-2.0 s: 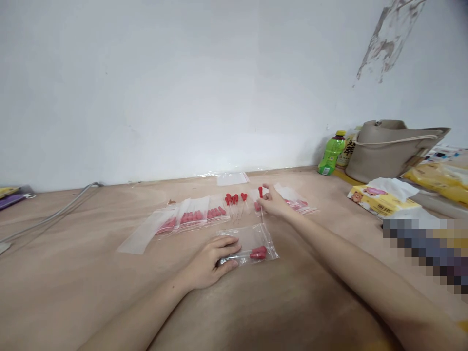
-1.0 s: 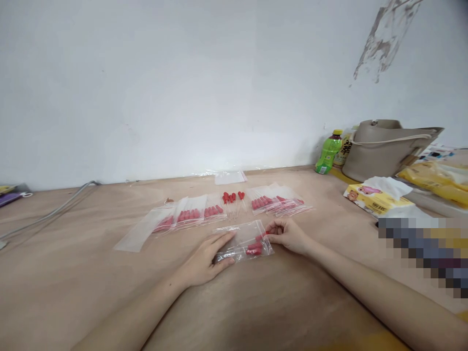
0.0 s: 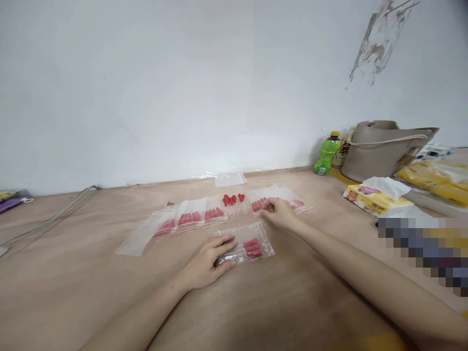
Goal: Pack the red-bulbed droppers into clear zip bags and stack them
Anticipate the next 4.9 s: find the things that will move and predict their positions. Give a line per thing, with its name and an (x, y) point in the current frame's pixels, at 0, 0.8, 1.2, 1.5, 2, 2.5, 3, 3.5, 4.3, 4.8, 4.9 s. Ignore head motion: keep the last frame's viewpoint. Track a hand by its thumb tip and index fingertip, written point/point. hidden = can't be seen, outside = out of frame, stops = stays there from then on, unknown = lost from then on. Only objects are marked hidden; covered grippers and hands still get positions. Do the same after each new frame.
red-bulbed dropper: hidden (281, 203) (266, 225) (256, 235) (248, 237) (248, 237) (246, 238) (246, 238) (246, 238) hidden hidden
red-bulbed dropper: hidden (244, 201) (244, 201) (244, 201) (244, 201) (244, 201) (244, 201) (242, 210) (277, 214) (262, 226) (261, 227)
right hand: (262, 211)/(263, 211) (274, 208)/(285, 192) (270, 219)/(272, 219) (265, 233)/(261, 233) (260, 235)/(256, 235) (254, 232)/(253, 236) (261, 216)/(263, 214) (242, 200)/(244, 196) (279, 206)/(287, 207) (264, 229)/(269, 225) (260, 230)/(265, 227)

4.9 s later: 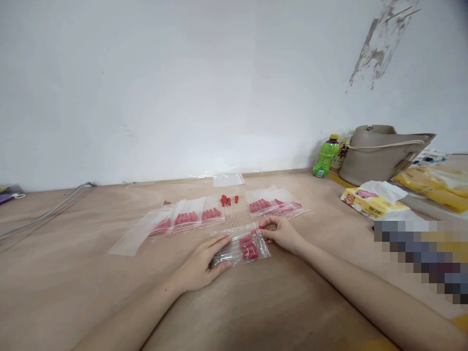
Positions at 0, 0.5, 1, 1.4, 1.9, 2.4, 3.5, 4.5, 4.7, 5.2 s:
clear zip bag: (241, 244) (240, 244) (241, 244) (242, 242) (249, 219) (255, 203) hidden (253, 202) stops
clear zip bag: (137, 234) (137, 234) (137, 234) (137, 234) (123, 240) (146, 219) (238, 258) (239, 247) stops
red-bulbed dropper: (259, 228) (246, 231) (243, 234) (242, 228) hidden hidden hidden hidden hidden hidden
red-bulbed dropper: (236, 202) (236, 202) (236, 202) (236, 202) (236, 202) (236, 202) (236, 191) (257, 245) (255, 246) (250, 249)
right hand: (258, 231)/(262, 228) (253, 229)/(255, 228) (258, 226)/(254, 227) (249, 227)/(249, 229) unknown

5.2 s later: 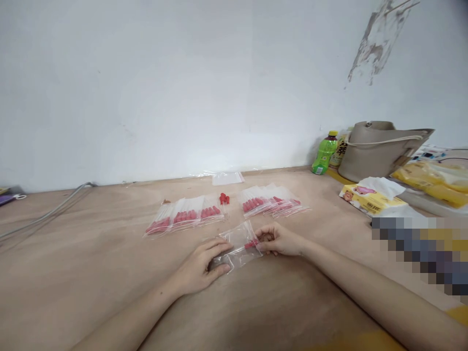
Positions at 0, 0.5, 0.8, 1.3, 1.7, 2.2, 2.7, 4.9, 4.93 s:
red-bulbed dropper: (248, 246) (251, 254) (250, 255) (243, 258) (243, 259) (244, 258) (245, 257) hidden hidden
red-bulbed dropper: hidden hidden hidden hidden (228, 204) (263, 196) (266, 226) (245, 252) (246, 251)
left hand: (228, 265)/(235, 245) (230, 266)/(238, 251) (229, 265)/(235, 246) (229, 264)/(223, 264) (229, 265)/(234, 254) (229, 265)/(235, 247) (230, 265)/(235, 237) (231, 265)/(225, 261) (231, 265)/(225, 261)
right hand: (256, 249)/(253, 246) (259, 235)/(261, 248) (254, 246)/(258, 244) (246, 210)/(246, 212) (227, 205)/(231, 197) (260, 200)/(262, 184) (269, 221)/(272, 219) (239, 201)/(241, 194) (239, 201)/(241, 194)

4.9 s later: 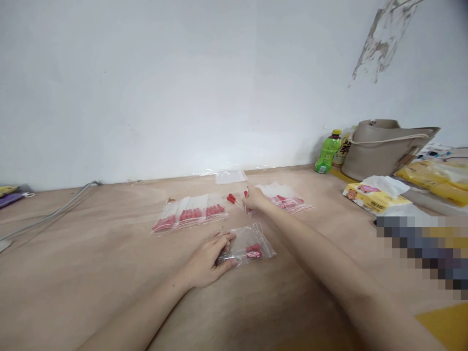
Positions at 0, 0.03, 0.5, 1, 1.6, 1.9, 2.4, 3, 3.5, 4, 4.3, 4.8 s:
red-bulbed dropper: (246, 198) (247, 198) (234, 202) (233, 201) (276, 215) (265, 233) (250, 242) hidden hidden hidden hidden hidden
red-bulbed dropper: hidden hidden hidden hidden (228, 201) (228, 201) (228, 201) (228, 201) (244, 192) (276, 212) (267, 226) (252, 238)
left hand: (236, 262)/(230, 258) (236, 262)/(230, 258) (236, 262)/(230, 257) (236, 263)/(231, 257) (235, 263)/(237, 237) (235, 263)/(238, 236) (236, 263)/(239, 235) (237, 263)/(233, 255) (235, 264)/(238, 240) (236, 263)/(239, 238) stops
right hand: (243, 199)/(244, 193) (243, 199)/(244, 193) (238, 201)/(240, 198) (232, 202)/(233, 200) (275, 214)/(279, 209) (272, 234)/(273, 230) (260, 239)/(259, 242) (236, 206)/(237, 199) (248, 202)/(248, 182) (269, 217)/(278, 203) (272, 221)/(274, 218) (261, 234)/(262, 234)

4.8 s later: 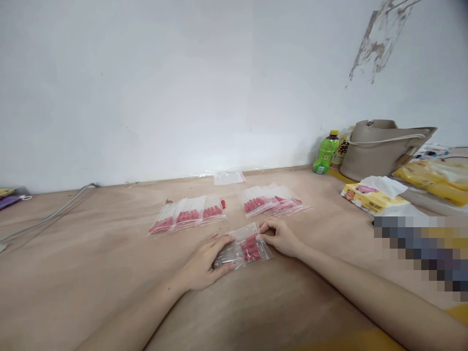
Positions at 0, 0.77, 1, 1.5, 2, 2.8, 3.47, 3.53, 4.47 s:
red-bulbed dropper: (223, 207) (224, 210) (228, 210) (231, 199) (278, 213) (247, 234) (244, 235) (244, 236) hidden
right hand: (259, 235)/(260, 236) (225, 203)/(227, 201) (226, 204)/(228, 202) (231, 200)/(231, 193) (282, 206)/(285, 202) (254, 231)/(252, 231) (257, 222)/(255, 227) (254, 228)/(253, 231) unknown

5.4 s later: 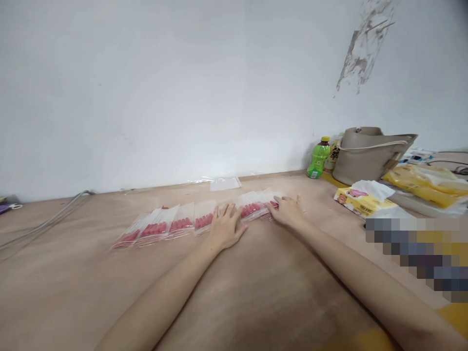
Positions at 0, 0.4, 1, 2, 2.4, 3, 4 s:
row of filled zip bags: (170, 223) (164, 225) (162, 227) (146, 228) stops
pile of filled zip bags: (254, 206) (228, 210) (210, 213) (191, 217) stops
filled clear zip bag: hidden (281, 205) (276, 203) (234, 211) stops
left hand: (245, 225)/(242, 209) (229, 227)/(224, 211) (244, 228)/(243, 217) (234, 229)/(238, 222) (231, 228)/(236, 222) (231, 226)/(233, 224) (229, 224)/(232, 225)
right hand: (267, 203)/(274, 200) (238, 214)/(239, 210) (273, 205)/(275, 201) (257, 226)/(247, 218) (255, 220)/(252, 222) (256, 218)/(254, 221) (235, 223)/(233, 227)

